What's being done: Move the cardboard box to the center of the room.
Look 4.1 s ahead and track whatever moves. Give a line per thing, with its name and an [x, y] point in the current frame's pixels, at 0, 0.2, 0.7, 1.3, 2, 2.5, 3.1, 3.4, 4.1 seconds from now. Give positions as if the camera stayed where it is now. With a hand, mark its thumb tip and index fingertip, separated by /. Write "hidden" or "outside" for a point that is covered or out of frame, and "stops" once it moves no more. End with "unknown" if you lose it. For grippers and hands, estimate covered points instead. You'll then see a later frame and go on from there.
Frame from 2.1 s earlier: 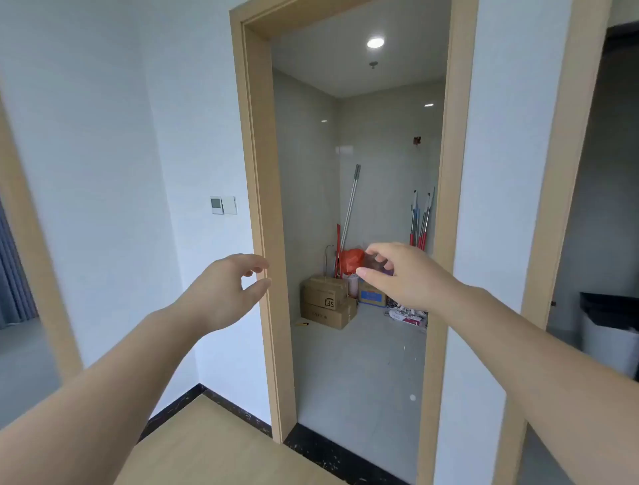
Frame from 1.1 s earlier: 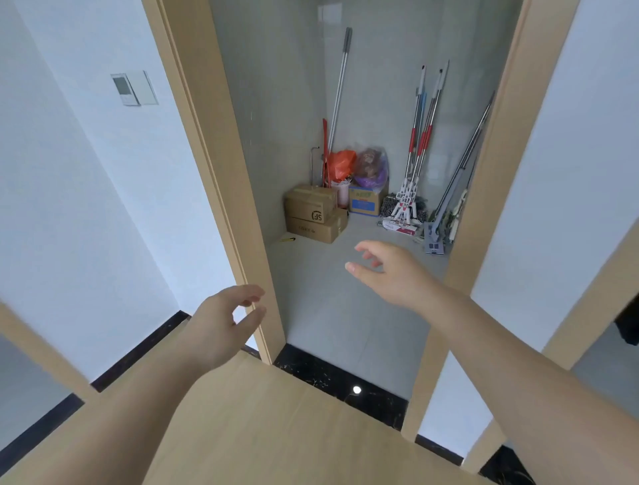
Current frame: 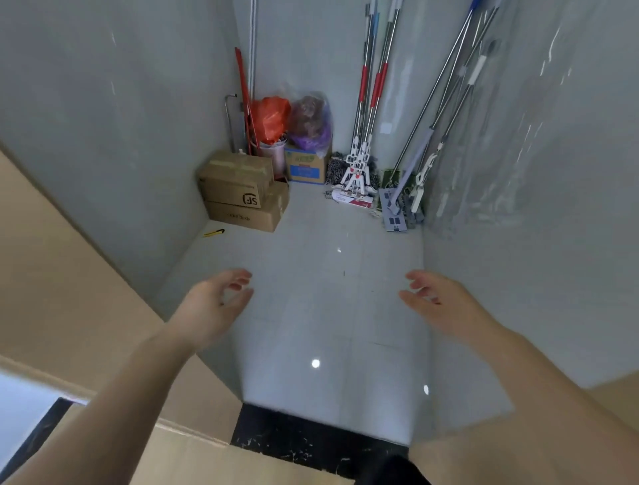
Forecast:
left hand: [247, 291]/[249, 280] [264, 250]/[266, 243] [278, 203]/[280, 198] [278, 114]/[280, 111] [293, 93]/[291, 94] [260, 99]/[258, 100] [243, 136]/[242, 136] [243, 168]/[241, 174] [243, 174]/[245, 186]
right hand: [399, 295]/[402, 283] [387, 255]/[389, 248] [340, 143]/[340, 143] [332, 112]/[333, 114] [313, 76]/[313, 79] [271, 77]/[267, 79] [229, 118]/[225, 121] [224, 151]/[217, 151] [219, 160]/[215, 157]

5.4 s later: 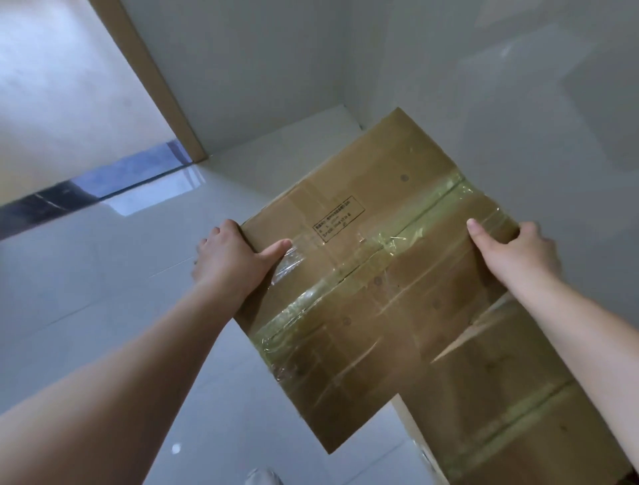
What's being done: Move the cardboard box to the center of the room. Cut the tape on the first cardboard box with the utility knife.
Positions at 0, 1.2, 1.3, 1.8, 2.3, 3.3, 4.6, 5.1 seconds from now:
taped cardboard box with SF logo: [369, 270] [258, 277] [254, 276] [239, 260] [239, 260] [239, 260] [239, 260] [222, 287]
yellow utility knife: [461, 277] [461, 277] [461, 277] [461, 277] [461, 275] [379, 226] [323, 250] [330, 266]
left hand: [291, 237]/[241, 236] [195, 249]/[170, 252] [197, 249]/[171, 253] [287, 234]/[286, 223] [351, 255]/[351, 251] [332, 305]/[330, 303] [293, 281]/[302, 279] [295, 300]/[306, 300]
right hand: [473, 217]/[515, 231] [289, 265]/[317, 270] [292, 266]/[313, 269] [354, 242]/[363, 256] [439, 284]/[446, 284] [372, 241]/[372, 236] [317, 250]/[312, 254] [325, 264]/[323, 274]

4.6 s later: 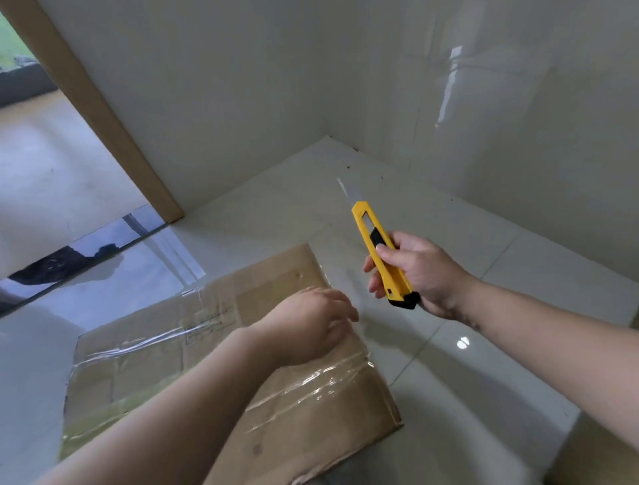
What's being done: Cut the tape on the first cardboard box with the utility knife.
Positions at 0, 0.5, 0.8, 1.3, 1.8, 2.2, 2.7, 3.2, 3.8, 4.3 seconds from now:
taped cardboard box with SF logo: [225, 380] [225, 379] [224, 377] [223, 377] [220, 385] [219, 386] [222, 392] [219, 391] [218, 392] [215, 398]
yellow utility knife: [381, 252] [400, 284] [392, 324] [388, 329] [395, 336] [391, 331] [396, 329] [400, 342] [417, 366] [442, 391]
left hand: [348, 316]/[360, 312] [358, 357]/[376, 352] [350, 357]/[365, 356] [347, 354]/[367, 352] [315, 330]/[320, 296] [304, 315]/[291, 285] [305, 306]/[286, 277] [303, 303]/[284, 271] [303, 303]/[286, 270] [305, 305]/[304, 274]
right hand: [377, 244]/[371, 255] [391, 277]/[393, 294] [377, 315]/[379, 333] [373, 320]/[373, 336] [383, 325]/[387, 338] [381, 317]/[382, 330] [387, 320]/[393, 332] [388, 333]/[394, 343] [402, 358]/[406, 368] [421, 380]/[433, 391]

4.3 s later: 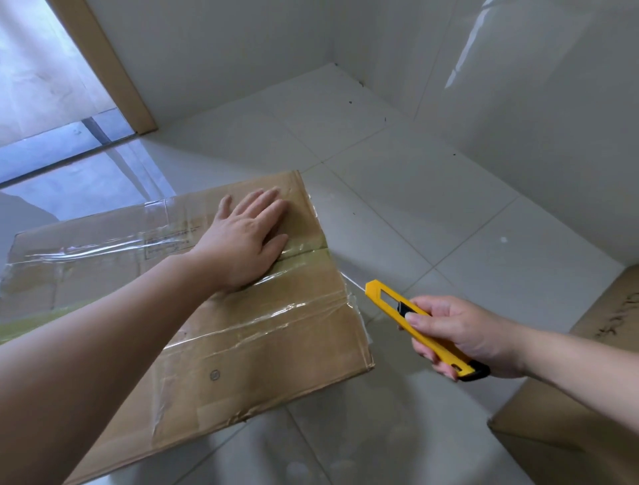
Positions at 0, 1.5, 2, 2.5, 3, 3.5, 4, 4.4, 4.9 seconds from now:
taped cardboard box with SF logo: [180, 320] [189, 326] [233, 291] [212, 306] [216, 326] [213, 318] [244, 245] [282, 245] [325, 198]
yellow utility knife: [422, 329] [480, 394] [393, 254] [390, 220] [275, 291] [232, 384] [307, 241] [381, 340] [405, 292]
left hand: [286, 230]/[289, 198] [312, 259]/[329, 260] [318, 275]/[329, 277] [314, 273]/[343, 266] [46, 254]/[16, 233] [73, 248]/[50, 219] [128, 256]/[90, 229] [217, 381]/[220, 251] [276, 247]/[268, 218]
right hand: [399, 319]/[410, 331] [467, 386]/[464, 396] [406, 274]/[393, 247] [393, 229]/[387, 197] [269, 328]/[279, 283] [251, 442]/[244, 361] [294, 261]/[326, 261] [379, 362]/[385, 339] [409, 302]/[418, 286]

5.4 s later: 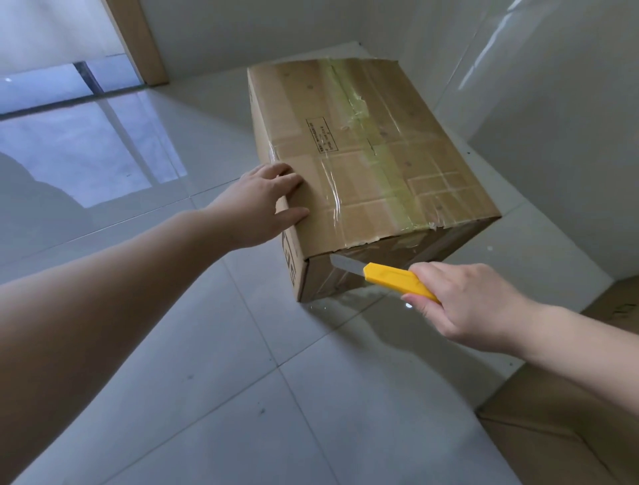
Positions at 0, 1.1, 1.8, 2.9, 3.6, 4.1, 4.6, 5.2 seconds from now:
taped cardboard box with SF logo: [364, 170] [359, 173] [353, 174] [357, 175] [359, 174] [360, 176] [368, 207] [368, 207]
yellow utility knife: [397, 279] [436, 256] [449, 256] [463, 259] [533, 247] [555, 253] [444, 154] [397, 114]
left hand: [306, 210]/[302, 179] [378, 222]/[375, 182] [381, 225]/[379, 186] [370, 241]/[363, 244] [390, 230]/[376, 236] [391, 234]/[377, 240] [425, 252]/[391, 248] [299, 114]/[292, 107]
right hand: [407, 296]/[421, 289] [444, 272]/[450, 263] [449, 264]/[469, 264] [466, 265]/[483, 265] [533, 253]/[552, 259] [564, 265]/[562, 279] [451, 160]/[456, 190] [395, 118]/[398, 133]

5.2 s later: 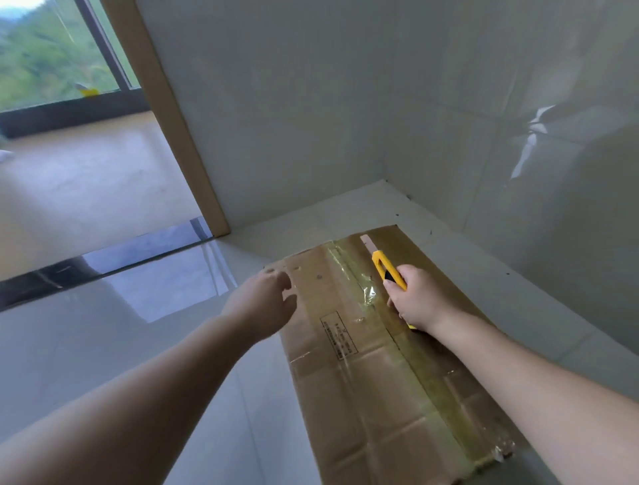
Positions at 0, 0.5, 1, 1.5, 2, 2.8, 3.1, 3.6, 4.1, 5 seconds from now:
taped cardboard box with SF logo: [384, 355] [390, 339] [388, 338] [389, 339] [395, 340] [403, 344] [402, 346] [402, 350] [397, 354] [391, 357]
yellow utility knife: [389, 275] [371, 253] [349, 255] [339, 252] [338, 254] [347, 266] [350, 269] [356, 281] [364, 295] [391, 328]
left hand: [296, 288]/[294, 278] [318, 244]/[323, 247] [316, 246]/[320, 253] [315, 245]/[319, 252] [315, 246]/[319, 253] [311, 248]/[321, 249] [311, 248]/[320, 249] [310, 250]/[321, 249] [309, 251]/[320, 249] [310, 250]/[321, 255]
right hand: [387, 279]/[394, 290] [369, 257]/[376, 269] [350, 262]/[357, 272] [341, 258]/[348, 268] [340, 259]/[348, 268] [352, 271]/[360, 278] [351, 272]/[363, 280] [357, 282]/[373, 292] [364, 297]/[383, 310] [392, 335]/[411, 348]

